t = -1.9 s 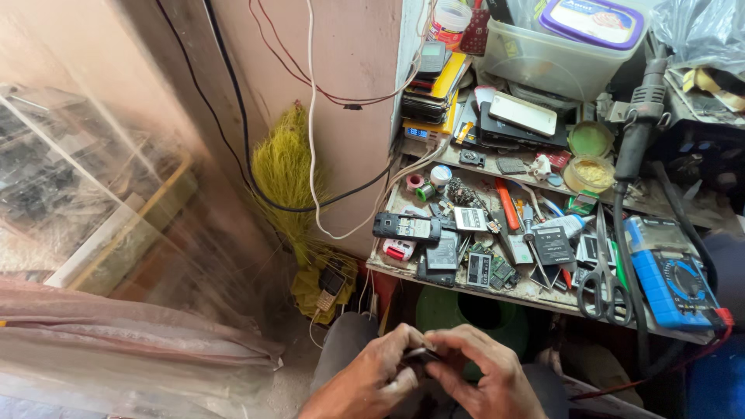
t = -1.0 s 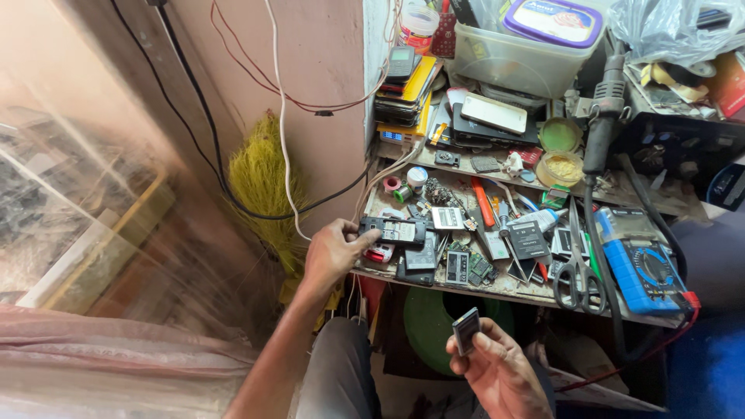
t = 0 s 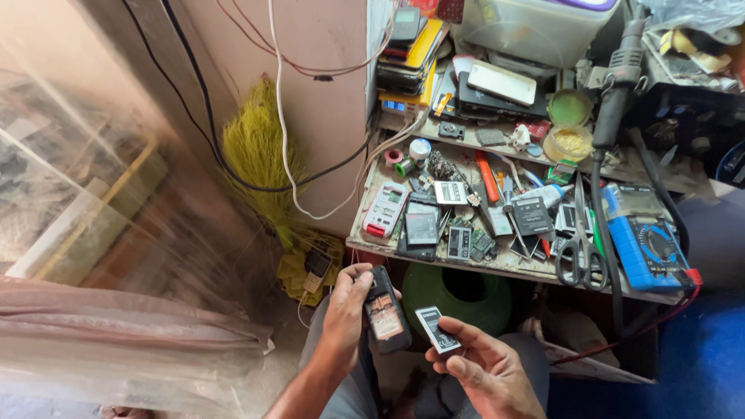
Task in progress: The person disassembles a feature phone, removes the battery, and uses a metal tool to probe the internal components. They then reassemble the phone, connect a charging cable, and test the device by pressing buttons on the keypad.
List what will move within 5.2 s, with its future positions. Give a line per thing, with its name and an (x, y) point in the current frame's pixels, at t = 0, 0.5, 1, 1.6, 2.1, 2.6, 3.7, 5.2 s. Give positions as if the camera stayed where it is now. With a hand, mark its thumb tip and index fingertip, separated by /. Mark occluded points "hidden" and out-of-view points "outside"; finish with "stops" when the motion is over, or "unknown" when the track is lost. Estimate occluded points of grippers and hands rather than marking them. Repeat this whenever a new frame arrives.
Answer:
black and silver feature phone: (384, 308) (392, 328) (397, 334) (397, 333) (404, 333) (402, 343) (412, 332) (411, 336)
black and silver phone battery: (438, 329) (401, 355) (401, 348) (402, 341) (409, 343) (410, 353) hidden hidden
left hand: (364, 274)/(371, 268) (377, 295)/(385, 276) (393, 331)/(392, 281) (394, 326)/(388, 281) (403, 328)/(393, 283) (389, 338)/(394, 286) (400, 349)/(404, 335) (398, 349)/(403, 337)
right hand: (455, 361)/(444, 325) (415, 384)/(404, 352) (410, 375)/(419, 333) (416, 361)/(431, 327) (419, 356)/(433, 322) (425, 364)/(408, 356) (426, 350)/(421, 347) (426, 353)/(418, 349)

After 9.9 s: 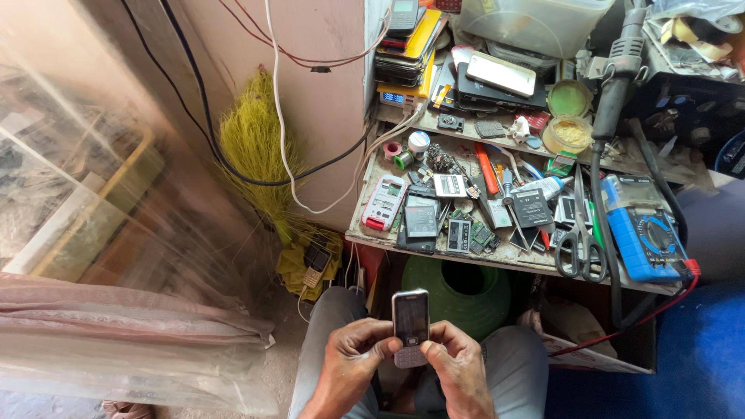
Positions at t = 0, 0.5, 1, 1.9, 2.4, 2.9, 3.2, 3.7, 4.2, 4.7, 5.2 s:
black and silver feature phone: (410, 328) (412, 328) (412, 329) (411, 330) (410, 329) (410, 329) (411, 329) (411, 330) (400, 319) (382, 320) (383, 316)
left hand: (400, 342)/(401, 331) (401, 343)/(403, 332) (400, 346)/(404, 334) (399, 346)/(401, 335) (398, 344)/(401, 333) (399, 343)/(402, 333) (400, 344)/(402, 333) (400, 344)/(402, 335) (399, 334)/(395, 303) (365, 301)/(397, 310) (371, 304)/(396, 298)
right hand: (423, 344)/(419, 341) (424, 344)/(421, 340) (426, 347)/(422, 344) (425, 348)/(423, 344) (425, 346)/(422, 344) (425, 345)/(423, 343) (427, 346)/(423, 346) (426, 347)/(423, 346) (416, 347)/(421, 338) (400, 348)/(397, 327) (402, 358)/(388, 323)

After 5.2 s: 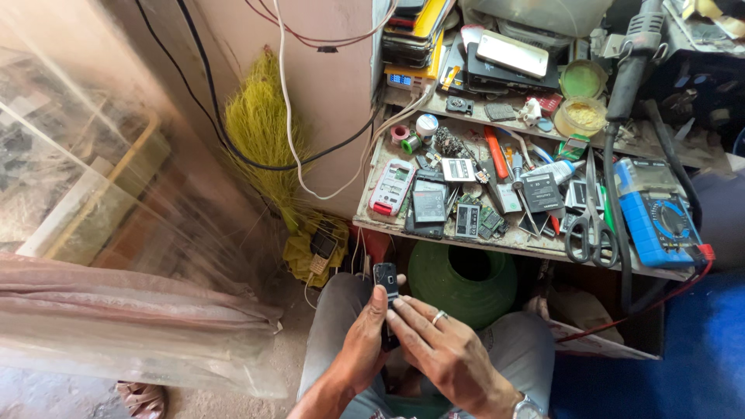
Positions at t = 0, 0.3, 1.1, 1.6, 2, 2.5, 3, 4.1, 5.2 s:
black and silver feature phone: (387, 303) (392, 311) (392, 304) (357, 336) (339, 336) (339, 323) (364, 297) (370, 305) (374, 310)
black and silver phone battery: (391, 307) (396, 320) (372, 336) (359, 345) (342, 344) (342, 331) (369, 303) (375, 310) (379, 314)
thin metal scalpel tool: (527, 212) (527, 212) (527, 212) (523, 206) (534, 206) (605, 165) (459, 326) (438, 373) (418, 385)
left hand: (374, 290)/(400, 285) (378, 298)/(407, 292) (381, 302)/(398, 295) (343, 316)/(369, 307) (326, 314)/(351, 306) (320, 302)/(347, 282) (342, 270)/(379, 268) (347, 287)/(392, 298) (346, 295)/(390, 300)
right hand: (406, 344)/(392, 309) (415, 332)/(410, 310) (409, 347)/(399, 308) (522, 221)/(540, 210) (546, 220)/(548, 205) (660, 198)/(657, 175) (403, 335)/(396, 320) (395, 345)/(396, 339) (394, 351)/(402, 349)

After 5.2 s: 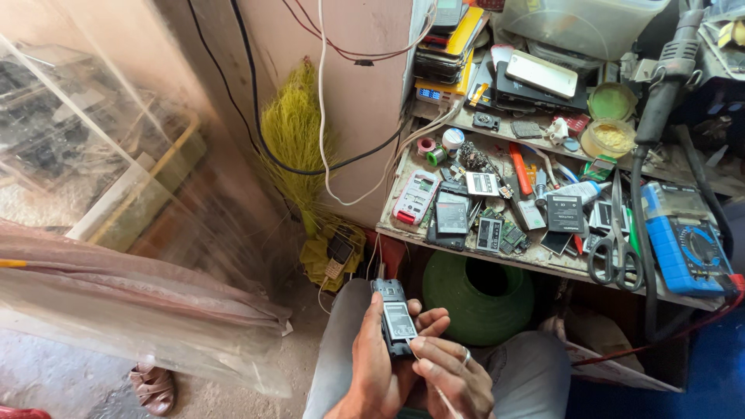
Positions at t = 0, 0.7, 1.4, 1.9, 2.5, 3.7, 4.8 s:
black and silver feature phone: (395, 318) (407, 314) (407, 323) (391, 344) (401, 356) (421, 391) (413, 389)
black and silver phone battery: (399, 321) (415, 328) (443, 331) (416, 341) (421, 347) stops
thin metal scalpel tool: (440, 393) (418, 399) (510, 325) (519, 352) (518, 374) (529, 367) (531, 381)
left hand: (369, 300)/(411, 308) (382, 306)/(430, 313) (450, 343)/(422, 297) (405, 348)/(405, 315) (399, 354)/(409, 322) (427, 379)/(419, 344) (426, 379)/(414, 343)
right hand: (416, 358)/(424, 357) (422, 351)/(430, 329) (457, 335)/(429, 320) (486, 342)/(468, 357) (447, 360)/(442, 348) (443, 353)/(452, 346) (447, 352)/(456, 347)

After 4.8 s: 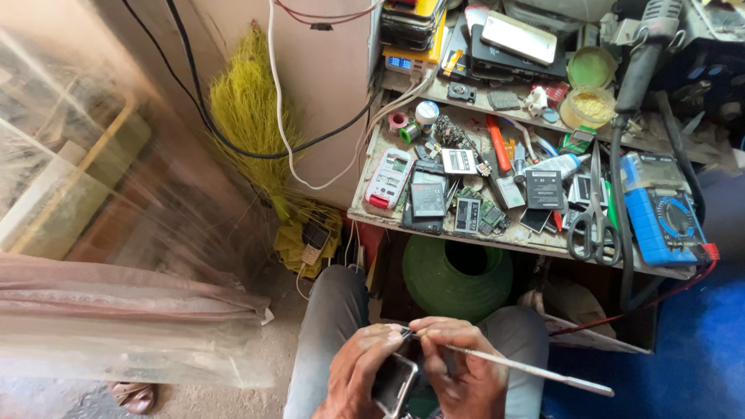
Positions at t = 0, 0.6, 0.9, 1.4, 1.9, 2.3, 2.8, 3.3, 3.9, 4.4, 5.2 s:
black and silver feature phone: (393, 383) (394, 373) (404, 376) (406, 364) (407, 367) (393, 357) (406, 365) (417, 372) (416, 373) (417, 367) (406, 367)
black and silver phone battery: (403, 333) (406, 332) (407, 325) (409, 313) stops
thin metal scalpel tool: (514, 364) (514, 343) (509, 339) (510, 340) (513, 325) (521, 318) (516, 331) (521, 331) (517, 325) (524, 330) (519, 338)
left hand: (407, 370)/(392, 335) (412, 354)/(396, 325) (412, 357)/(403, 329) (416, 343)/(405, 325) (419, 344)/(406, 323) (416, 336)/(399, 315) (421, 340)/(405, 322) (417, 348)/(410, 327) (418, 349)/(410, 328) (416, 345)/(410, 326) (419, 348)/(401, 326)
right hand: (428, 339)/(437, 334) (427, 336)/(436, 327) (424, 333)/(434, 324) (429, 321)/(437, 312) (428, 324)/(436, 313) (443, 318)/(448, 311) (431, 324)/(437, 313) stops

